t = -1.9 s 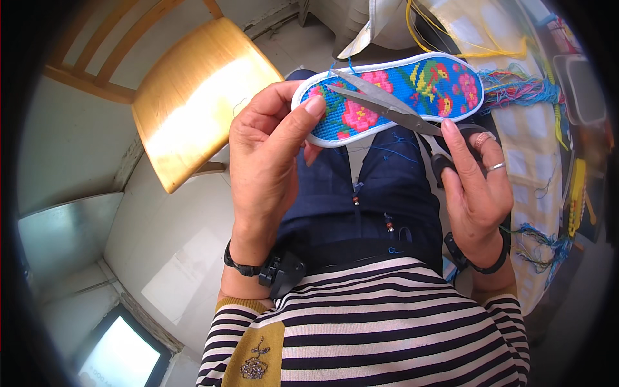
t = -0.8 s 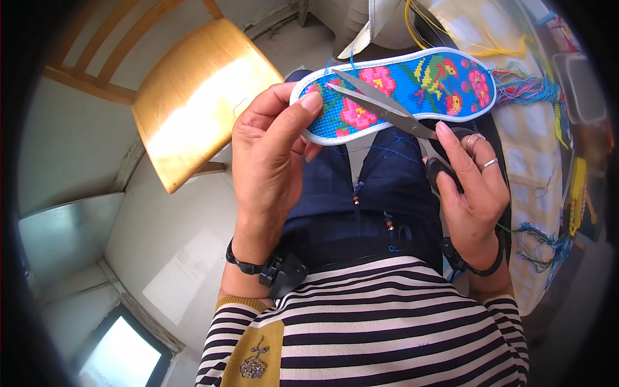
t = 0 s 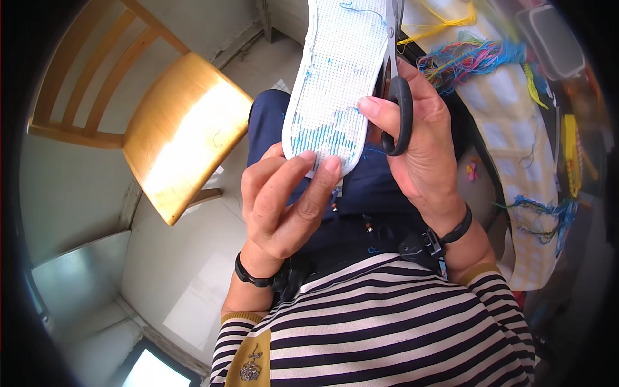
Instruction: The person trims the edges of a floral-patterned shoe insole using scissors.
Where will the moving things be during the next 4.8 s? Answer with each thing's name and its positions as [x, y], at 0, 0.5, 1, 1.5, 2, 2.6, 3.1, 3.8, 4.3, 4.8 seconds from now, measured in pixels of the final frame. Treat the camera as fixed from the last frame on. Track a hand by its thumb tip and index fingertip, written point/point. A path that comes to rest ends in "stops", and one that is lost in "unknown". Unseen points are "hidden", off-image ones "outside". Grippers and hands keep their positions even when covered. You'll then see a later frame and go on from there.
blue floral embroidered insole: [345, 58] [327, 76] [275, 65] [286, 64] [297, 64] [291, 64] [321, 75] [360, 145] [367, 149] [361, 151]
black-handled scissors: [393, 53] [382, 70] [407, 120] [404, 125] [404, 125] [407, 127] [428, 71] [343, 106] [387, 100] [412, 122]
left hand: [332, 173]/[341, 161] [327, 145]/[299, 104] [280, 132]/[272, 106] unknown
right hand: [365, 96]/[369, 59] [360, 100]/[371, 56] [444, 152]/[431, 113] [451, 157]/[430, 118] [459, 150]/[431, 116] [450, 159]/[434, 118] [445, 115]/[438, 69] [362, 126]/[342, 92] [429, 134]/[403, 92] [461, 154]/[434, 116]

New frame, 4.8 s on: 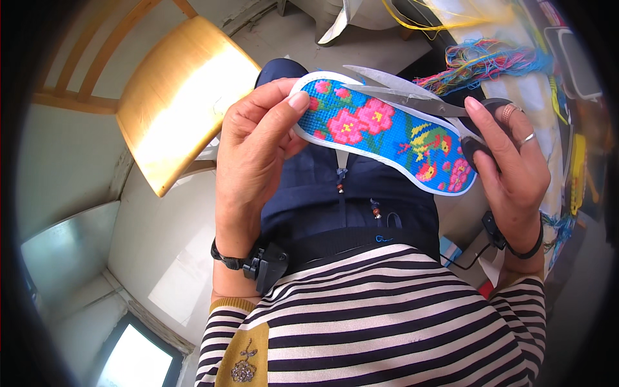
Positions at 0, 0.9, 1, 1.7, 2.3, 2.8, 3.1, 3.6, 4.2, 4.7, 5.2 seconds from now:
blue floral embroidered insole: [389, 131] [390, 67] [390, 66] [363, 69] [378, 89] [357, 106] [360, 113] [380, 77] [380, 73] [380, 76] [385, 78]
black-handled scissors: [443, 108] [420, 64] [417, 56] [355, 96] [410, 66] [347, 79] [372, 62] [456, 74] [425, 111] [413, 99] [428, 89]
left hand: [298, 92]/[315, 85] [316, 97]/[313, 83] [316, 97]/[313, 83] [313, 103]/[313, 89] [336, 113]/[331, 104] [352, 122]/[349, 114] [353, 118]/[350, 110] [314, 103]/[317, 92] [305, 102]/[312, 85] stops
right hand: [486, 151]/[472, 106] [448, 125]/[436, 74] [441, 115]/[431, 63] [398, 139]/[367, 85] [378, 101]/[385, 68] [367, 97]/[362, 66] [365, 95]/[363, 61] [485, 83]/[430, 65] [444, 158]/[445, 106] [449, 147]/[439, 93] [452, 136]/[444, 82]

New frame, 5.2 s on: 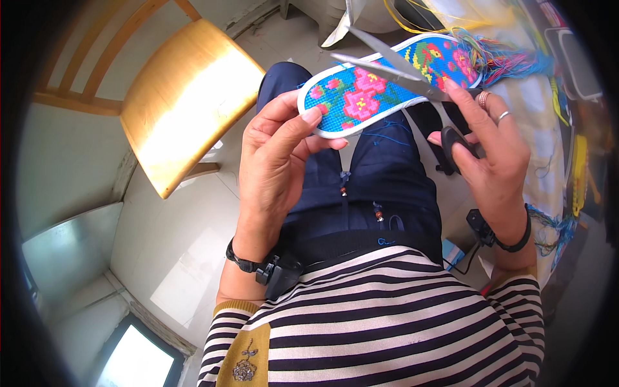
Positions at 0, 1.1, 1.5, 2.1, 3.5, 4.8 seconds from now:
blue floral embroidered insole: [389, 81] [374, 63] [275, 77] [249, 82] [435, 94] [353, 73]
black-handled scissors: [430, 92] [424, 114] [371, 134] [366, 123] [433, 124] [385, 113]
left hand: [311, 110]/[320, 90] [306, 120]/[309, 90] [274, 149]/[285, 140] [259, 149]/[270, 144] [351, 128]/[350, 112] [292, 141]/[296, 129]
right hand: [455, 139]/[447, 85] [454, 156]/[446, 106] [401, 161]/[390, 123] [402, 147]/[386, 109] [458, 162]/[457, 118] [417, 158]/[403, 111]

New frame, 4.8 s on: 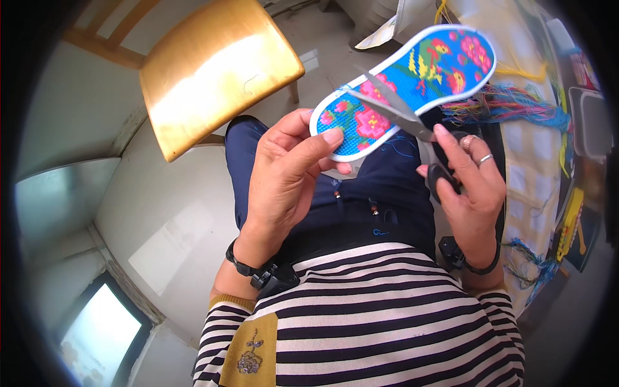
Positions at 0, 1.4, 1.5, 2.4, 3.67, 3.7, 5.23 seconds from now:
blue floral embroidered insole: [406, 89] [358, 57] [347, 53] [335, 50] [322, 29] [323, 29] [394, 70]
black-handled scissors: [418, 129] [402, 138] [399, 139] [404, 107] [604, 240] [604, 239] [441, 117]
left hand: [338, 134]/[341, 123] [307, 122]/[318, 97] [313, 122]/[322, 102] [298, 118]/[317, 110] [258, 101]/[266, 89] [258, 101]/[266, 89] [326, 131]/[339, 123]
right hand: [435, 175]/[436, 132] [434, 185]/[423, 139] [428, 184]/[418, 140] [409, 167]/[417, 115] unknown

